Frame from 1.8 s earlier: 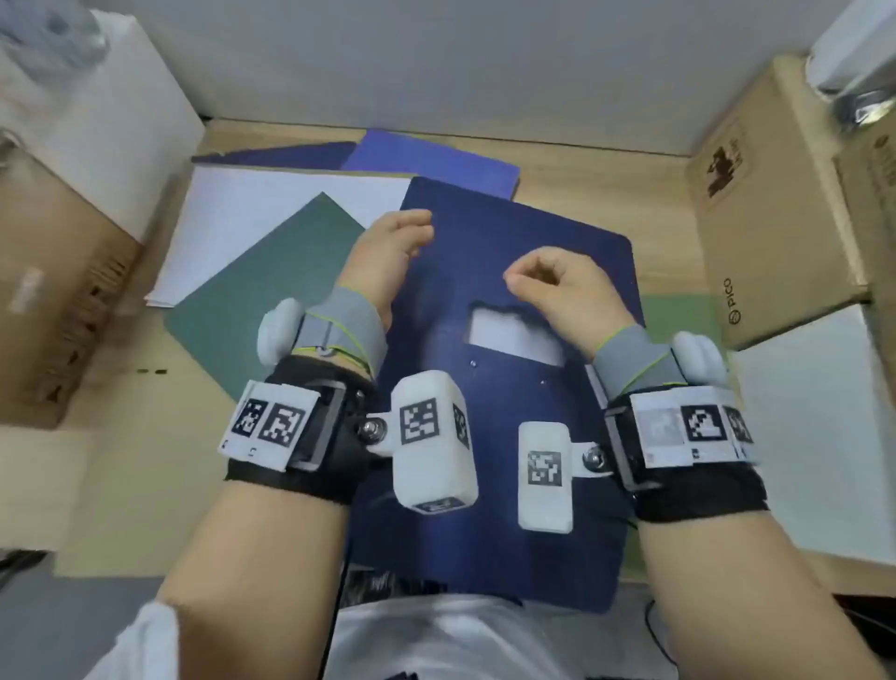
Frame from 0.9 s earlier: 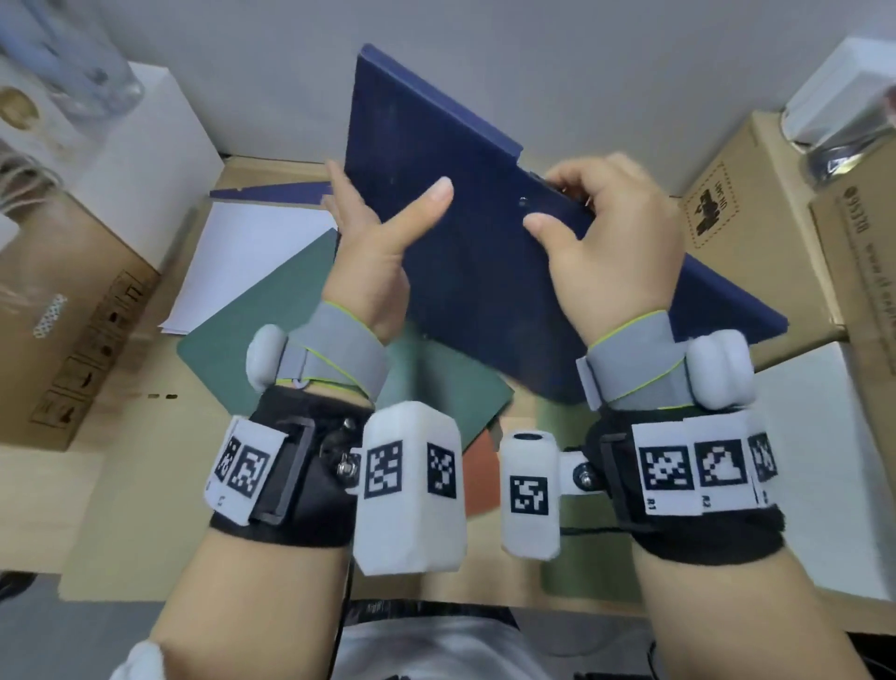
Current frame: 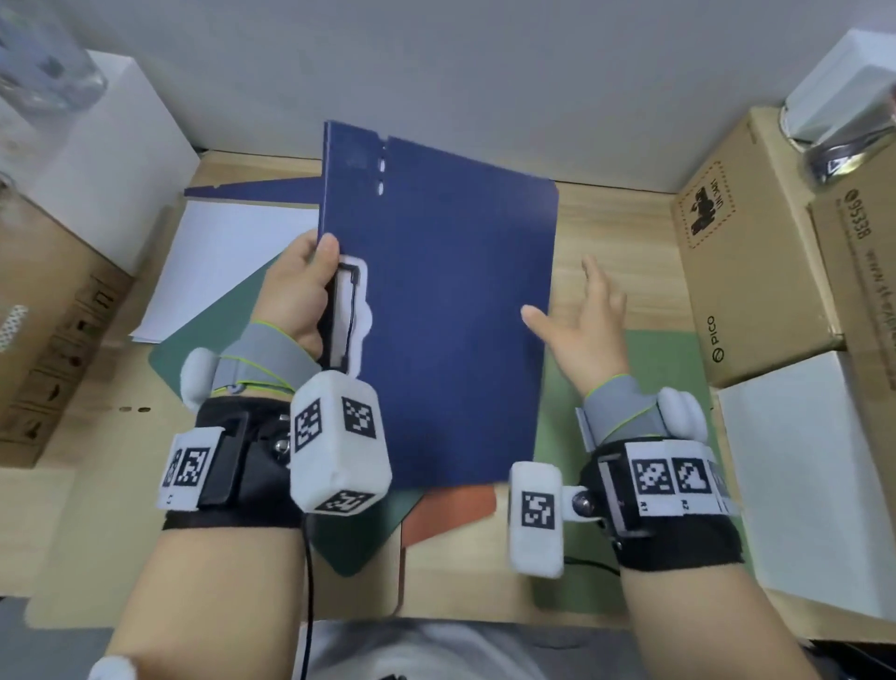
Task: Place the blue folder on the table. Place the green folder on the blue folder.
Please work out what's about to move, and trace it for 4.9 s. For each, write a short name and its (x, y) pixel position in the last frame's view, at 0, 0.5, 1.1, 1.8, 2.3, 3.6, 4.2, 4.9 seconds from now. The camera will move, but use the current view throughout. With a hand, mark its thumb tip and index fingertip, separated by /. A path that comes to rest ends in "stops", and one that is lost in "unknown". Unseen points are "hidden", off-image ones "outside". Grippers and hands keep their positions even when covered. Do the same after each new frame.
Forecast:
navy blue clip folder: (437, 311) (453, 375) (508, 375) (508, 375) (508, 375) hidden (532, 330) (680, 326)
light green clip folder: (644, 421) (644, 421) (621, 443) (653, 417) (708, 395) (403, 397) (418, 412) (658, 469)
left hand: (334, 235)/(350, 247) (430, 298)/(418, 263) (594, 355)/(559, 358) (577, 350)/(553, 346) (676, 282)/(676, 296) (324, 336)/(320, 328) (350, 324)/(351, 351) (566, 395)/(567, 403)
right hand: (525, 308)/(579, 257) (525, 392)/(547, 360) (639, 412)/(696, 387) (699, 363)/(733, 320) (638, 258)/(657, 225) (488, 371)/(522, 360) (499, 374)/(517, 360) (685, 430)/(700, 426)

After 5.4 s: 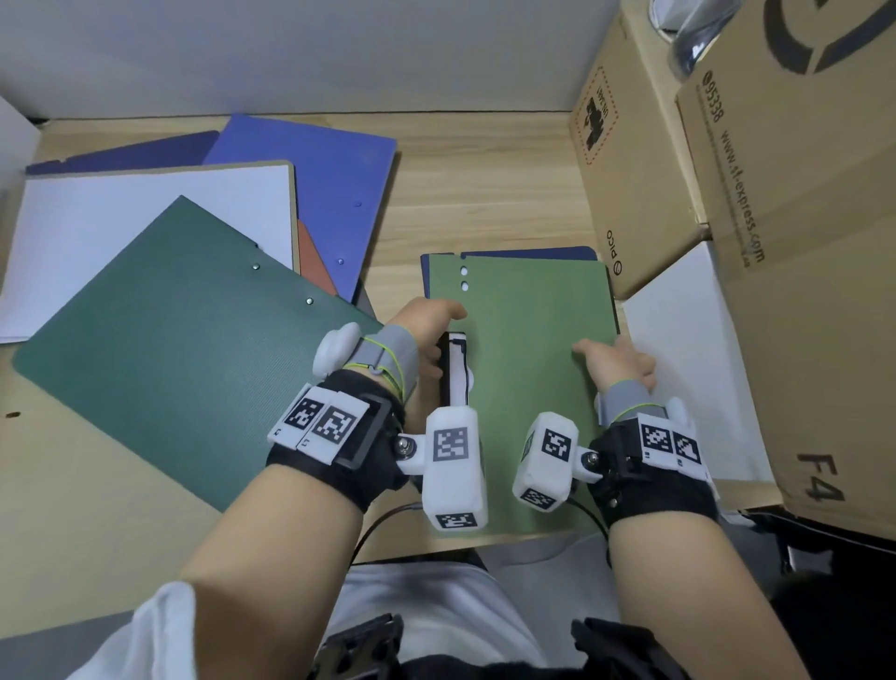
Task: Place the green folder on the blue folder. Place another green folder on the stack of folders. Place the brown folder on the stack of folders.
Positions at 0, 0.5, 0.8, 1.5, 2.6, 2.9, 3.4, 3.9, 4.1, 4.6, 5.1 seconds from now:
light green clip folder: (525, 376) (508, 348) (508, 348) (508, 348) (508, 348) (508, 348) hidden hidden hidden hidden hidden
dark green clip folder: (203, 351) (203, 351) (192, 340) (177, 280) (514, 365) (515, 366) (519, 357) (543, 356) stops
tan brown clip folder with paper: (84, 463) (84, 463) (84, 463) (84, 463) (84, 463) (84, 463) (84, 463) (84, 463) (84, 463) (118, 356) (152, 311)
left hand: (462, 316)/(445, 320) (337, 274)/(337, 256) (280, 305)/(243, 289) (257, 176)/(210, 171) (438, 376)/(451, 323) (433, 351)/(432, 343) (450, 350)/(461, 345) (391, 309)/(387, 286) (277, 289)/(281, 270) (153, 315)/(158, 311) (182, 300)/(183, 295)
right hand: (581, 351)/(603, 345) (423, 304)/(424, 284) (364, 329)/(372, 306) (297, 263)/(285, 253) (531, 372)/(571, 333) (546, 378)/(610, 349) (553, 358)/(602, 325) (466, 314)/(491, 274) (354, 290)/(364, 261) (274, 287)/(307, 274) (264, 271)/(290, 262)

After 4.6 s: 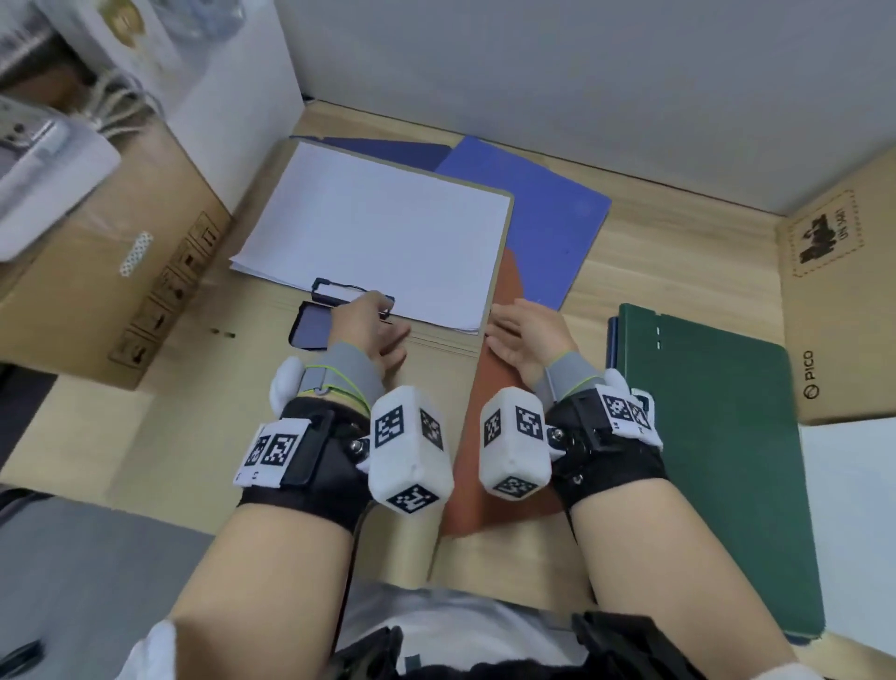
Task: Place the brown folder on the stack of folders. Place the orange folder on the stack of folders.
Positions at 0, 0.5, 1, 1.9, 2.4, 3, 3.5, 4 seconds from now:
tan brown clip folder with paper: (336, 329) (392, 305) (519, 262) (440, 303) (577, 188) (771, 361) (743, 468) (766, 470)
orange clip folder: (483, 400) (483, 400) (483, 400) (483, 400) (483, 400) (483, 400) (483, 400) (411, 330)
left hand: (387, 307)/(391, 304) (418, 302)/(426, 300) (507, 197)/(541, 210) (374, 331)/(353, 304) (581, 134)/(579, 170) (689, 399)/(733, 397) (654, 461)/(652, 467) (565, 343)/(568, 346)
right hand: (490, 312)/(507, 304) (493, 297)/(509, 292) (602, 324)/(604, 299) (560, 348)/(592, 322) (662, 236)/(694, 184) (677, 435)/(712, 357) (633, 513)/(660, 436) (634, 379)/(634, 353)

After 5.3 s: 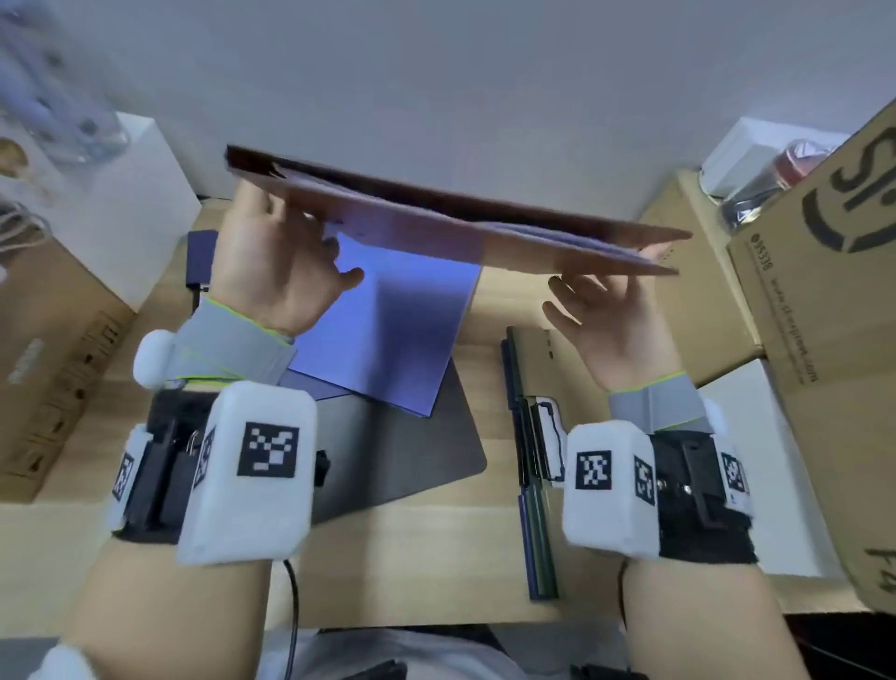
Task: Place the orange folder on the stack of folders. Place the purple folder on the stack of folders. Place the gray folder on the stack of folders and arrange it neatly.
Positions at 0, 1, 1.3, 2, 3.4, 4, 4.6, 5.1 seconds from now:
orange clip folder: (455, 224) (605, 432) (610, 445) (604, 398) stops
purple-blue folder: (385, 315) (385, 315) (385, 315) (394, 306) (314, 231) (298, 311) stops
gray clip folder: (392, 449) (392, 449) (392, 449) (392, 449) (392, 449) (392, 449) (334, 423) (428, 330)
left hand: (278, 155)/(346, 153) (536, 442)/(522, 425) (563, 470)/(549, 453) (352, 320)/(325, 298) (321, 254)/(327, 241) (241, 373)/(202, 353) (239, 380)/(180, 360) (241, 376)/(194, 371)
right hand: (635, 246)/(581, 257) (665, 448)/(671, 431) (652, 470)/(671, 438) (462, 341)/(470, 326) (362, 295)/(344, 276) (417, 372)/(444, 350) (426, 365)/(419, 364) (516, 295)/(524, 304)

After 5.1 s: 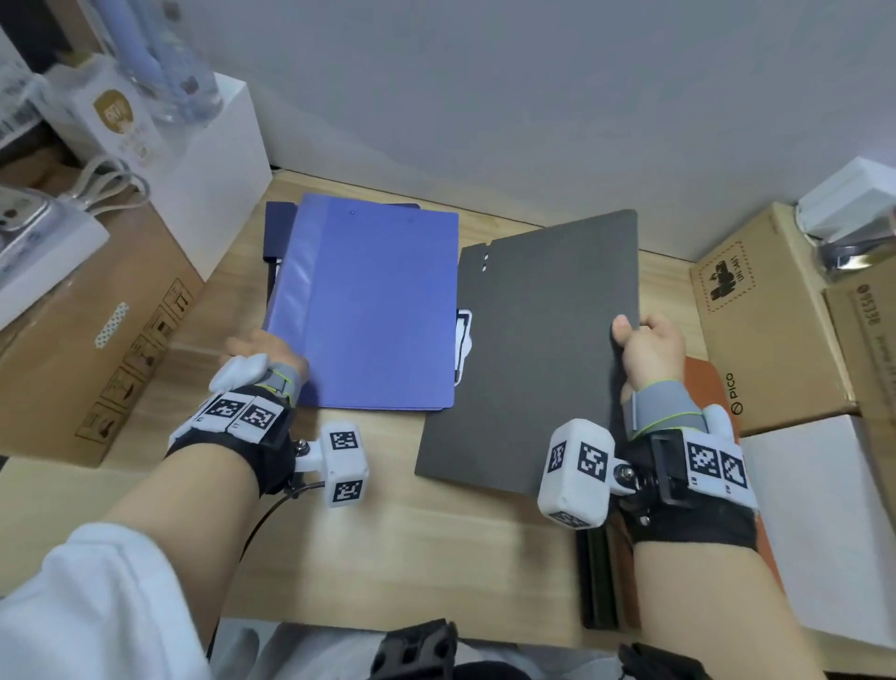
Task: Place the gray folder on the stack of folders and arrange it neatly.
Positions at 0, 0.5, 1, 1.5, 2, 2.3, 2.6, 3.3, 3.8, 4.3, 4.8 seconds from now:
purple-blue folder: (367, 301) (327, 295) (345, 194) (361, 202) (529, 146) (643, 274) (688, 353) (698, 355) (680, 349) (677, 291) (774, 255)
gray clip folder: (539, 351) (468, 278) (370, 308) (374, 319) (510, 315) (636, 436) (688, 500) (692, 490) (659, 478) (642, 445) (716, 380)
navy blue clip folder: (279, 231) (279, 231) (279, 231) (274, 226) (407, 160) (520, 288) (583, 353) (595, 345) (561, 337) (522, 292) (641, 162)
left hand: (305, 359)/(257, 349) (288, 327)/(273, 345) (310, 318)/(295, 325) (350, 331)/(332, 322) (452, 339)/(437, 311) (576, 402)/(557, 391) (658, 467)/(591, 445) (639, 449)/(576, 413) (618, 429)/(545, 424) (551, 379)/(543, 397) (569, 389)/(531, 300)
right hand: (611, 319)/(620, 330) (549, 257)/(552, 253) (428, 309)/(432, 302) (434, 318)/(451, 315) (573, 288)/(595, 298) (683, 387)/(693, 384) (722, 456)/(723, 463) (717, 460)/(723, 482) (693, 431)/(670, 456) (684, 381)/(664, 382) (826, 361)/(777, 324)

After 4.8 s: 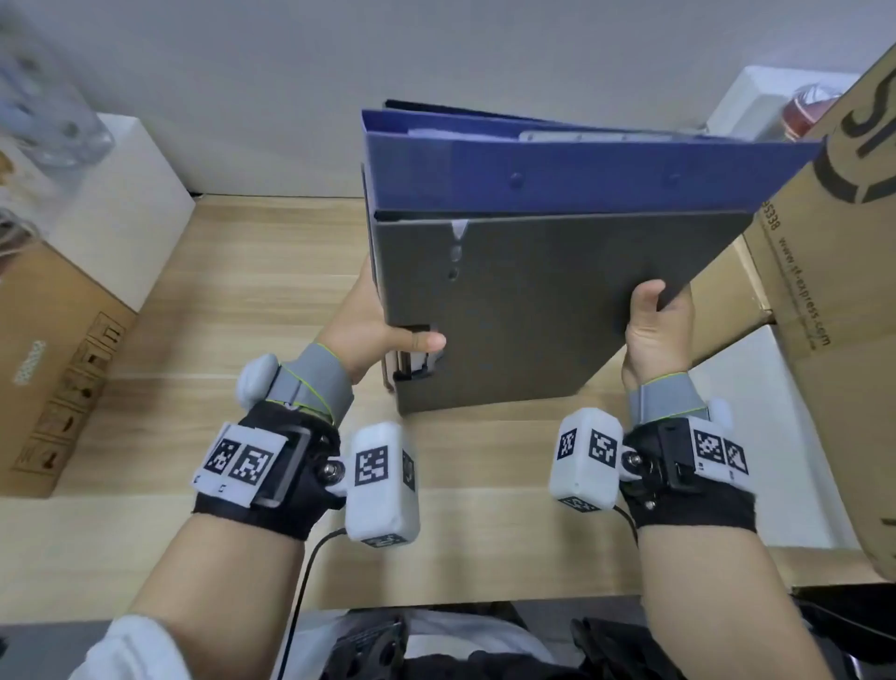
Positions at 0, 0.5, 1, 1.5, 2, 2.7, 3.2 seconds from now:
dark green clip folder: hidden (549, 164) (554, 176) (561, 176) hidden hidden (491, 223)
orange clip folder: hidden (552, 181) (560, 194) (567, 198) hidden hidden hidden
purple-blue folder: (574, 171) (548, 218) (553, 222) (561, 221) (443, 253) (500, 262) (512, 251)
gray clip folder: (532, 301) (528, 316) (529, 313) (534, 312) (547, 280) (577, 279) (582, 265)
navy blue clip folder: (462, 111) (540, 201) (545, 210) (552, 208) (440, 194) (503, 209) (511, 196)
left hand: (443, 344)/(421, 269) (437, 373)/(406, 266) (439, 333)/(423, 251) (431, 393)/(428, 348) (482, 332)/(481, 307) (540, 270)/(518, 257) (548, 259)/(535, 250)
right hand: (657, 266)/(656, 245) (647, 281)/(645, 258) (629, 285)/(638, 255) (555, 352)/(580, 315) (591, 322)/(604, 313) (627, 288)/(645, 295) (611, 287)/(612, 270)

